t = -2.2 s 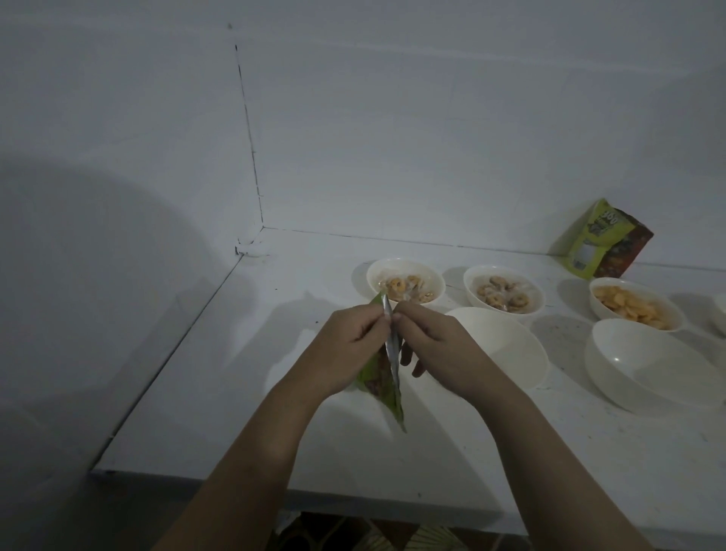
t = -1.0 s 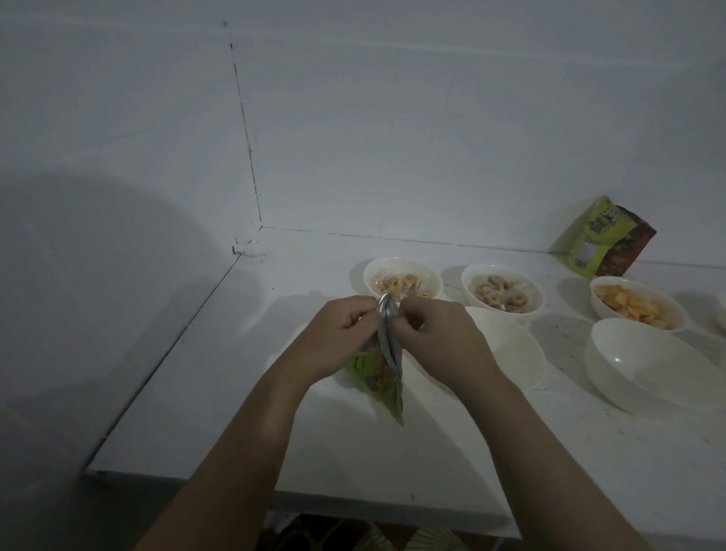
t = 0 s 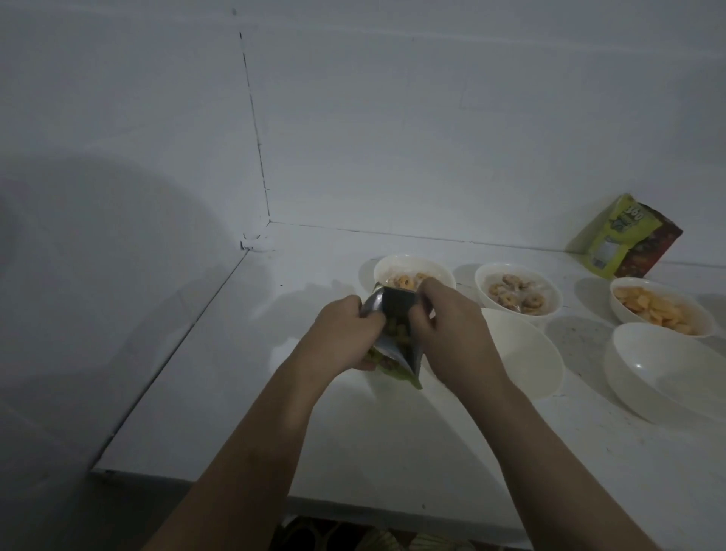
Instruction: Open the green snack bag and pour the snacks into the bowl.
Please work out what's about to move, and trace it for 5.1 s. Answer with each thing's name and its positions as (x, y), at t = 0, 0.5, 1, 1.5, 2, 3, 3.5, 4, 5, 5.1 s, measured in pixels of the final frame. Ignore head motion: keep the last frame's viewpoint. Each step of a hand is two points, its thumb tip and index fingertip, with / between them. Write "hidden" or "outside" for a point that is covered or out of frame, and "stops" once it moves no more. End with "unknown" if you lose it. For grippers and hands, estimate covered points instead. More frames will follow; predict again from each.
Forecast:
green snack bag: (394, 339) (393, 344) (387, 346) (402, 343) (396, 328) (461, 286) (460, 287) (466, 290) (473, 297) (479, 301)
yellow stick snacks: (397, 332) (390, 342) (383, 346) (394, 345) (389, 330) hidden hidden hidden (524, 375) (524, 375)
left hand: (376, 316)/(377, 321) (364, 335)/(381, 322) (371, 356)/(370, 290) (347, 294)/(363, 314) (348, 316)/(365, 318) (380, 257)/(400, 264) (381, 249)/(393, 266) (402, 239)/(408, 257) (428, 241)/(429, 260) (444, 244)/(441, 262)
right hand: (419, 302)/(425, 314) (428, 309)/(432, 328) (409, 345)/(407, 341) (431, 318)/(413, 328) (416, 346)/(402, 296) (533, 231)/(510, 244) (532, 266)/(527, 270) (526, 284)/(525, 289) (508, 298)/(500, 294) (495, 276)/(480, 269)

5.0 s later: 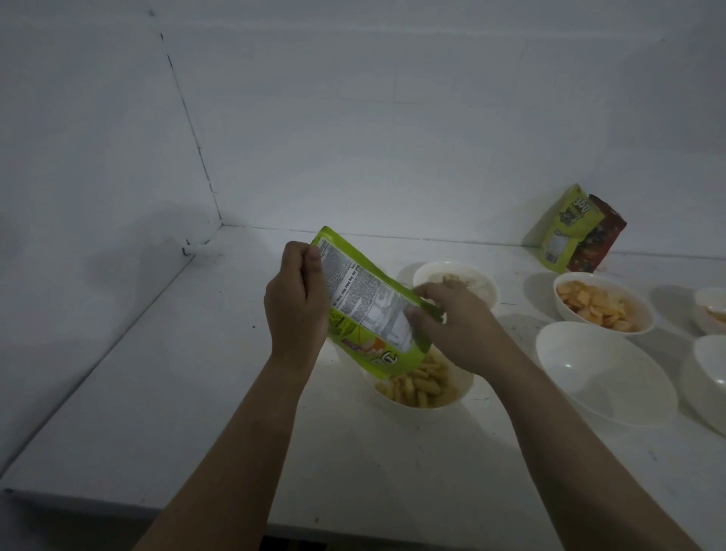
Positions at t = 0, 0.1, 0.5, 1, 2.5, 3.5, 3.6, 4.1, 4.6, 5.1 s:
green snack bag: (368, 304) (368, 309) (390, 298) (411, 301) (438, 279) (349, 283) (339, 285) (348, 273) (705, 271) outside
left hand: (309, 249)/(315, 268) (324, 252)/(327, 270) (357, 263)/(329, 248) (400, 258)/(393, 251) (392, 314)/(395, 295) (308, 242)/(318, 239) (290, 248)/(301, 243) (285, 274)/(296, 259) (547, 291)/(557, 290) outside
right hand: (408, 303)/(406, 298) (382, 283)/(378, 274) (421, 270)/(407, 263) (452, 267)/(449, 240) (472, 246)/(476, 237) (384, 314)/(387, 310) (376, 311)/(387, 312) (393, 319)/(389, 309) outside outside

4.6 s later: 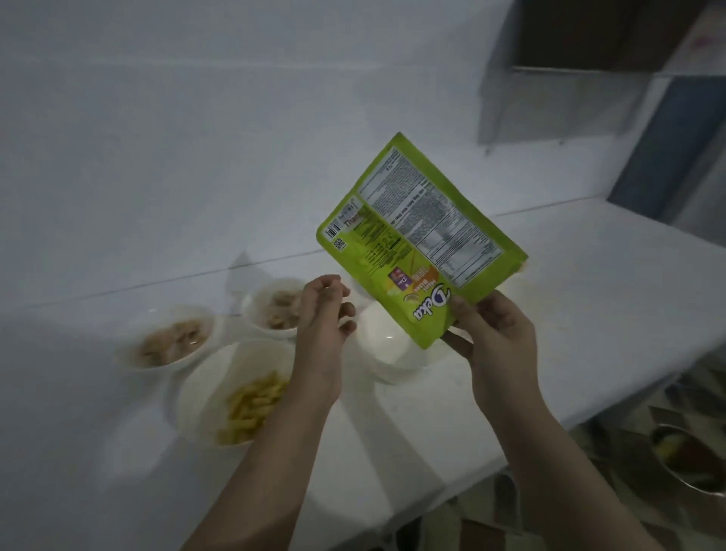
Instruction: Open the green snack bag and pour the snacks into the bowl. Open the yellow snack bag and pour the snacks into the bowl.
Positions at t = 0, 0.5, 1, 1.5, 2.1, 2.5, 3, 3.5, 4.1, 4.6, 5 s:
green snack bag: (419, 241) outside outside outside outside outside hidden hidden hidden hidden hidden
yellow snack bag: (376, 223) (376, 223) (376, 223) (376, 223) (376, 223) (376, 223) (376, 223) (376, 223) (376, 223) (377, 226) (405, 202)
left hand: (336, 286)/(342, 284) (638, 292)/(653, 300) outside outside (702, 436)/(708, 441) outside outside (574, 184)/(592, 177) (392, 189)/(394, 188) (376, 195)/(373, 214) (407, 175)/(412, 188)
right hand: (456, 302)/(453, 296) outside outside outside outside outside outside (609, 174)/(604, 182) (463, 174)/(455, 181) (436, 189)/(430, 196) (454, 177)/(449, 184)

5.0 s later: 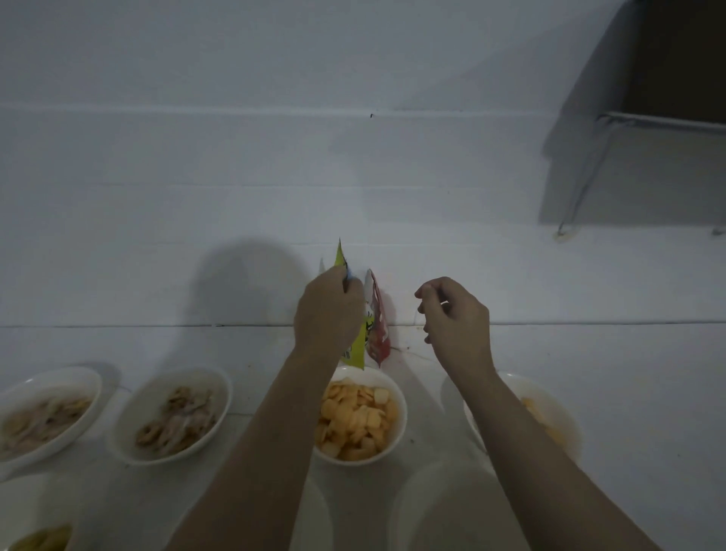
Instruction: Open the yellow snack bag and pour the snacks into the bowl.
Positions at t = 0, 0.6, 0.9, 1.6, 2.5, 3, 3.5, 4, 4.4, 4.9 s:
yellow snack bag: (351, 309) (717, 483) outside outside outside outside outside outside outside (665, 443)
left hand: (348, 275)/(345, 298) outside outside outside outside outside outside outside outside/(723, 494) (564, 422)/(590, 415)
right hand: (431, 289)/(417, 300) outside outside outside outside outside outside outside outside outside

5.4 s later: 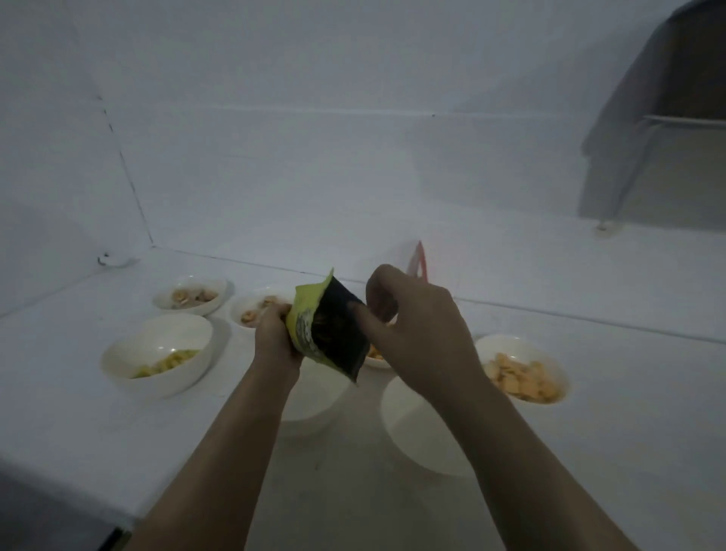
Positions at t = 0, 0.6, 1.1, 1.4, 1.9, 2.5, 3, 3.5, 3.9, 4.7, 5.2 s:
yellow snack bag: (327, 325) (269, 301) (263, 306) (259, 305) (263, 309) (259, 311) (255, 312) (245, 320) (269, 325) (279, 324) (276, 321)
dark brown snacks: (330, 335) (303, 310) (302, 342) (302, 363) (301, 401) stops
left hand: (288, 307)/(299, 310) (264, 297)/(255, 299) (229, 256)/(253, 279) (229, 252)/(229, 280) (231, 254)/(229, 280) (230, 256)/(224, 283) (225, 256)/(221, 282) (230, 261)/(229, 285) (252, 282)/(276, 289) (268, 282)/(288, 281) (274, 302)/(284, 288)
right hand: (353, 299)/(373, 312) (283, 268)/(279, 276) (290, 286)/(290, 297) (306, 307)/(302, 319) (310, 324)/(306, 329) (306, 333)/(301, 337) (302, 334)/(299, 335) (266, 285)/(263, 296) (304, 295)/(294, 299) (305, 289)/(302, 296) (285, 293)/(288, 291)

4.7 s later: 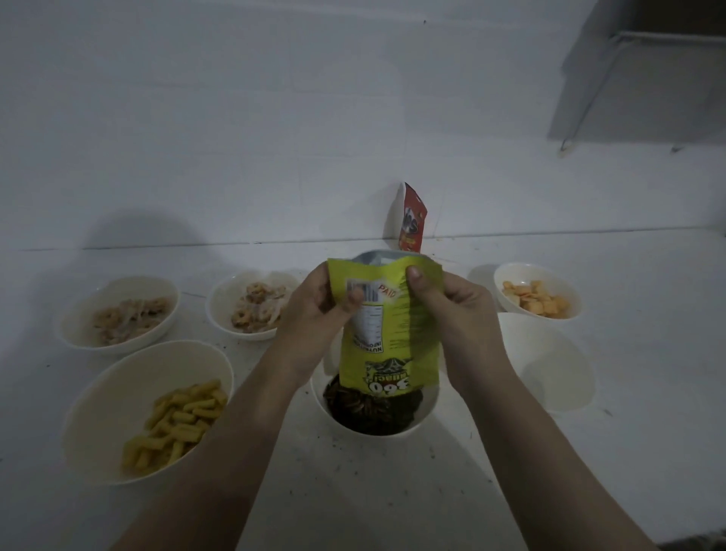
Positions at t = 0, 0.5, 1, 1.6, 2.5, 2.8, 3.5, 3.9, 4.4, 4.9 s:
yellow snack bag: (387, 325) (384, 323) (388, 314) (389, 316) (342, 279) (428, 246) outside outside outside outside
left hand: (364, 276)/(365, 265) (367, 299)/(368, 276) (360, 356)/(366, 324) (353, 281)/(363, 267) (272, 260)/(279, 262) (365, 277)/(359, 268) outside outside outside outside
right hand: (411, 272)/(395, 281) (393, 284)/(389, 281) (402, 272)/(398, 268) (396, 271)/(395, 267) (393, 311)/(394, 308) (467, 297)/(473, 282) outside outside outside outside

